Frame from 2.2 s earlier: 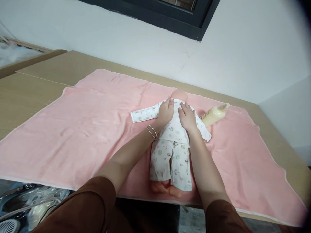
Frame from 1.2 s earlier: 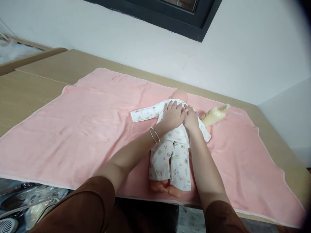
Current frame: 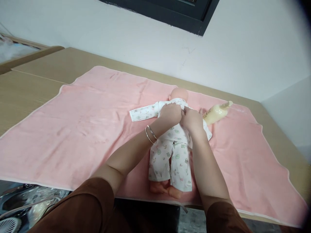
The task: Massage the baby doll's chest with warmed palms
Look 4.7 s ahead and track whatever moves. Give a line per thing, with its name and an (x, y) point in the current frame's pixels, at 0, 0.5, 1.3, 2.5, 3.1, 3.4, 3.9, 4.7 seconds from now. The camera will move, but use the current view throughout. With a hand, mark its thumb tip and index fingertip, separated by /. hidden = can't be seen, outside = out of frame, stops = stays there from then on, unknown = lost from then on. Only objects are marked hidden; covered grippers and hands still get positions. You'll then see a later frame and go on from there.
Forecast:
left hand: (177, 111)/(178, 113) (177, 107)/(175, 110) (178, 107)/(176, 107) (178, 108)/(176, 109) (179, 110)/(176, 105) (177, 116)/(177, 117) (178, 112)/(176, 112) (180, 107)/(177, 103)
right hand: (182, 110)/(179, 114) (181, 109)/(180, 111) (182, 108)/(179, 111) (182, 110)/(180, 110) (182, 110)/(181, 107) (182, 114)/(178, 114) (183, 110)/(180, 115) (183, 107)/(180, 110)

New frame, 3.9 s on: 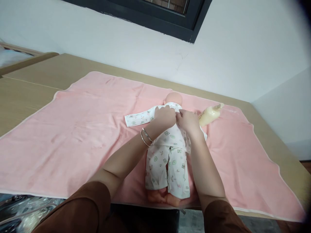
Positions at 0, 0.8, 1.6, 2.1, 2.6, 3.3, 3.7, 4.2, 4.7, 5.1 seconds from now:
left hand: (173, 115)/(171, 115) (175, 110)/(172, 106) (175, 117)/(175, 116) (175, 117)/(172, 114) (173, 111)/(172, 109) (176, 118)/(174, 108) (178, 116)/(172, 105) unknown
right hand: (178, 112)/(176, 117) (179, 109)/(175, 113) (179, 113)/(176, 119) (179, 112)/(177, 116) (178, 111)/(176, 108) (177, 113)/(174, 114) (176, 111)/(176, 107) stops

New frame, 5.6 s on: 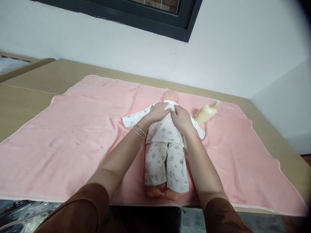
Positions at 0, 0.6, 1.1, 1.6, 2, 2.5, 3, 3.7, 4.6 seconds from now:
left hand: (171, 108)/(170, 105) (169, 98)/(173, 102) (176, 100)/(177, 109) (185, 99)/(198, 102) (193, 99)/(200, 100) (198, 104)/(211, 105) (186, 103)/(198, 104) (183, 95)/(199, 87) unknown
right hand: (172, 110)/(173, 105) (167, 112)/(168, 102) (166, 114)/(167, 103) (186, 105)/(183, 103) (209, 107)/(210, 99) (208, 107)/(208, 99) (194, 100)/(190, 94) (173, 111)/(176, 83) (175, 112)/(170, 85)

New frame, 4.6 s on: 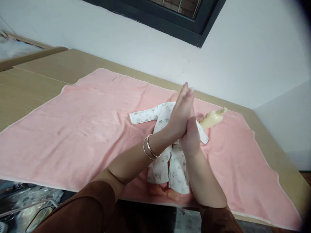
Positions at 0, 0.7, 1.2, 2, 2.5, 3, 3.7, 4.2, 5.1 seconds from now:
right hand: (191, 114)/(187, 88) (185, 107)/(180, 101) (178, 112)/(181, 108) (178, 114)/(174, 108) (177, 112)/(173, 107) (180, 111)/(178, 110) (179, 118)/(178, 115) (186, 113)/(182, 111) (182, 111)/(179, 118)

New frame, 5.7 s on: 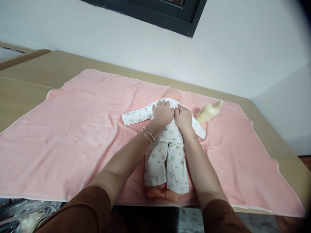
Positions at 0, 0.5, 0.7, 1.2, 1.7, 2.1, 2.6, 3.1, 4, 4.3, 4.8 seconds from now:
left hand: (172, 108)/(170, 103) (172, 110)/(170, 106) (173, 113)/(172, 115) (172, 111)/(172, 111) (171, 107)/(168, 106) (171, 117)/(171, 118) (173, 109)/(170, 107) (174, 108)/(169, 104) (173, 115)/(173, 111) (173, 110)/(171, 107) (170, 116)/(169, 115)
right hand: (177, 108)/(174, 109) (177, 109)/(175, 112) (178, 112)/(176, 117) (177, 110)/(174, 113) (177, 109)/(174, 105) (177, 114)/(175, 118) (176, 107)/(173, 106) (176, 108)/(173, 106) (175, 111)/(173, 111) (177, 110)/(174, 113) (175, 114)/(174, 118)

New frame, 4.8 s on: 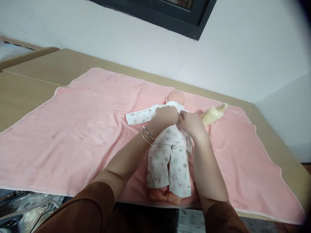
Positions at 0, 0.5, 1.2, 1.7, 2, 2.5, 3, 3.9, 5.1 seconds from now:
left hand: (174, 117)/(173, 117) (175, 113)/(173, 114) (176, 110)/(173, 111) (176, 108)/(172, 106) (173, 106)/(172, 102) (174, 100)/(174, 96) (176, 101)/(177, 99) (203, 99)/(211, 105) (194, 105)/(204, 107)
right hand: (180, 115)/(178, 119) (179, 111)/(177, 111) (182, 110)/(178, 110) (181, 109)/(177, 108) (182, 109)/(181, 102) (176, 111)/(176, 104) (178, 109)/(178, 100) (228, 100)/(226, 94) (212, 99)/(206, 92)

